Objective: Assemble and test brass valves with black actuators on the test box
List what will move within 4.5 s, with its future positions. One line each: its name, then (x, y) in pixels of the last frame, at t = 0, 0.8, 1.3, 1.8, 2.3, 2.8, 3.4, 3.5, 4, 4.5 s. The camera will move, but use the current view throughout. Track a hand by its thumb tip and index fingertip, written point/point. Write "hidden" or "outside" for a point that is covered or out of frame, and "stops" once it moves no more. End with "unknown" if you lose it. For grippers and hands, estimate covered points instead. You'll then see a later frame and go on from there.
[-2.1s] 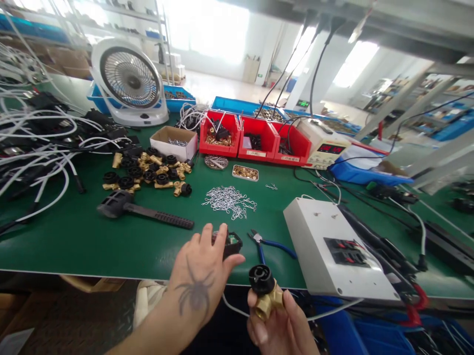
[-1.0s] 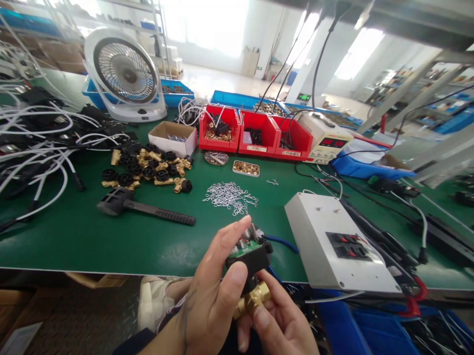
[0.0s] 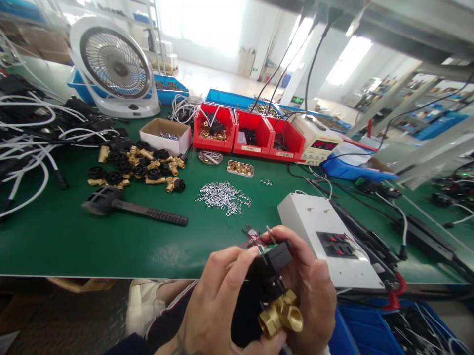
brass valve with black collar: (278, 309) (243, 275) (259, 288) (277, 304) (282, 312) (277, 312) (227, 262) stops
black actuator with green circuit board: (270, 259) (232, 237) (246, 246) (262, 256) (270, 264) (268, 265) (221, 237) stops
left hand: (262, 312)/(255, 249) (233, 275)/(225, 231) unknown
right hand: (322, 254)/(277, 233) (321, 188)/(323, 188) (302, 201)/(307, 201) (300, 245)/(268, 229) (321, 248)/(282, 244) (326, 253)/(274, 243) (234, 206)/(236, 203) (234, 205)/(236, 205) (227, 202)/(229, 201) (238, 202)/(233, 201)

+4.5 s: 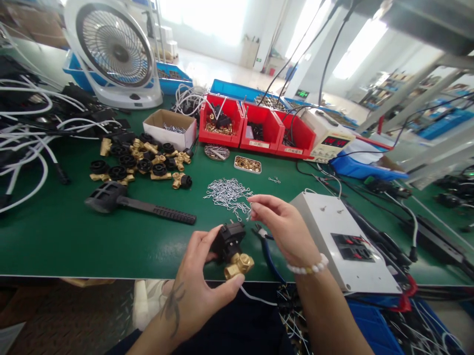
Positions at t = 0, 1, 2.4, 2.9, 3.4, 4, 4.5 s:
brass valve with black collar: (238, 264) (261, 296) (245, 271) (244, 274) (245, 277) stops
black actuator with green circuit board: (229, 238) (247, 255) (240, 243) (239, 245) (241, 247) stops
blue-handled pliers: (266, 243) hidden (393, 224) (319, 247) (277, 260) (271, 262) (308, 251)
small metal retaining clip: (249, 204) (256, 266) (241, 255) (241, 256) (243, 258) stops
left hand: (234, 268)/(225, 227) (248, 301)/(244, 238) (243, 278)/(238, 230) (242, 281)/(239, 231) (243, 284)/(241, 233) stops
right hand: (251, 202)/(244, 200) (267, 258)/(253, 263) (333, 244)/(327, 227) unknown

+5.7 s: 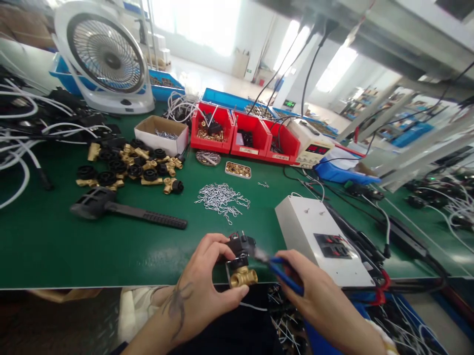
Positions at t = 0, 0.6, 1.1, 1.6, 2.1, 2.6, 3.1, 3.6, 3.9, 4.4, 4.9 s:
blue-handled pliers: (273, 263) (348, 260) (263, 270) (310, 261) (269, 264) (271, 282) (258, 284) (285, 264) (268, 269) (309, 262) (275, 264)
right hand: (288, 265)/(281, 258) (304, 257)/(298, 253) (288, 267)/(276, 266) (292, 261)/(281, 258) (291, 264)/(280, 264) (261, 282)/(248, 252) (248, 285)/(234, 260) (293, 264)/(283, 260) (290, 270)/(278, 267) (294, 260)/(285, 258) (291, 263)/(281, 263)

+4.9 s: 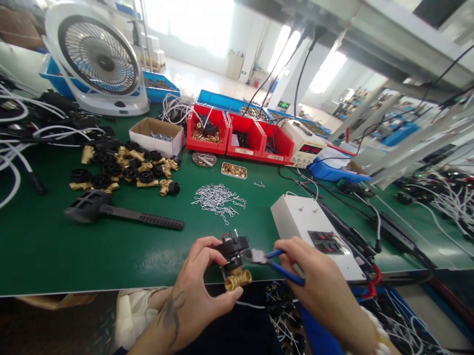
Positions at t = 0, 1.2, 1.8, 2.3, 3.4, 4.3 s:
blue-handled pliers: (270, 260) (260, 265) (256, 288) (256, 283) (279, 255) (318, 255)
right hand: (286, 259)/(276, 259) (291, 266)/(276, 265) (258, 281)/(241, 251) (246, 278)/(230, 259) (290, 256)/(280, 255) (292, 250)/(284, 249)

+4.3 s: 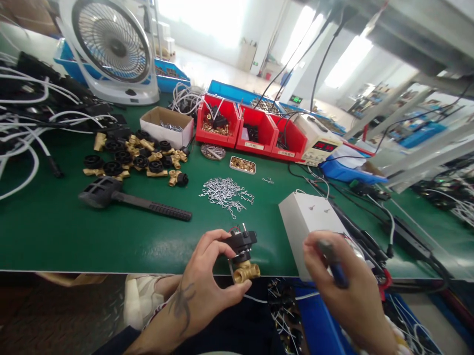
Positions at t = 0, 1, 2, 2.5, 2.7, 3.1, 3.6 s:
blue-handled pliers: (330, 256) (260, 265) (283, 256) (262, 259) (283, 257) (259, 288) (266, 284)
right hand: (302, 250)/(294, 248) (289, 263)/(275, 264) (292, 255)/(281, 256) (288, 263)/(273, 263) (289, 255)/(277, 255) (260, 278)/(241, 248) (253, 277)/(235, 260)

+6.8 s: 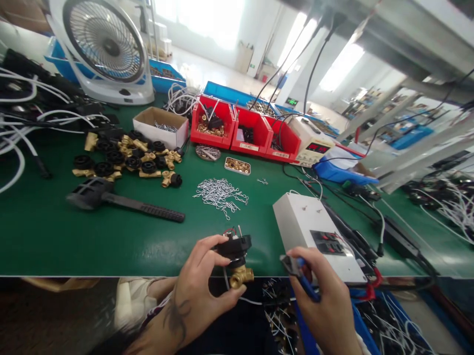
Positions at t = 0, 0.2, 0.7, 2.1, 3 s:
brass valve with black collar: (240, 274) (240, 276) (247, 280) (255, 299) (258, 302)
black actuator with green circuit board: (234, 247) (233, 246) (246, 245) (245, 252) (247, 257)
blue-handled pliers: (298, 271) (257, 267) hidden (275, 243) (275, 243)
small metal retaining clip: (238, 260) hidden hidden (249, 280) hidden
left hand: (233, 276)/(229, 267) (231, 275)/(227, 264) (245, 285)/(253, 251) (247, 250)/(246, 229) (263, 271)/(248, 235)
right hand: (289, 264)/(277, 260) (270, 264)/(261, 260) (259, 255)/(253, 221) (299, 203)/(301, 210) (298, 207)/(298, 207)

